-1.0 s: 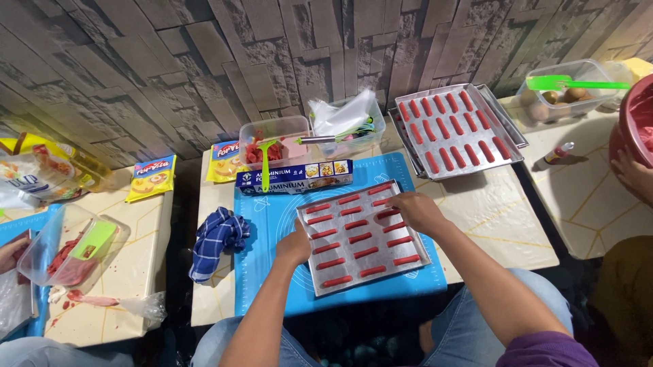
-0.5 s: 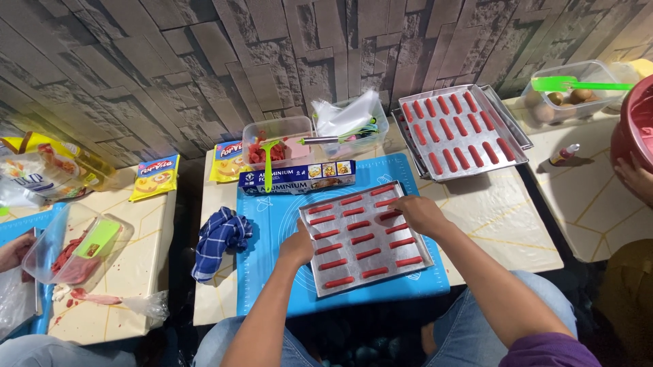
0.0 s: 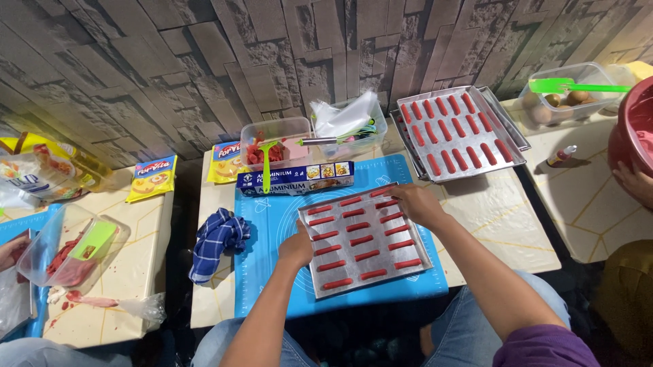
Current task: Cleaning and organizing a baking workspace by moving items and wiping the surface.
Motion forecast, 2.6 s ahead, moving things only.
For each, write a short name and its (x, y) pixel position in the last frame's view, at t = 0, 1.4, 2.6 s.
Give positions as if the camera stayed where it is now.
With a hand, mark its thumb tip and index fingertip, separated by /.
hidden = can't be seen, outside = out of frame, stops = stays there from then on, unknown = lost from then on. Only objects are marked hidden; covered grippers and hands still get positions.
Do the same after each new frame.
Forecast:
left hand: (308, 248)/(302, 222) (306, 246)/(302, 222) (347, 225)/(337, 208)
right hand: (401, 200)/(387, 198) (394, 189)/(383, 189) (364, 208)/(372, 188)

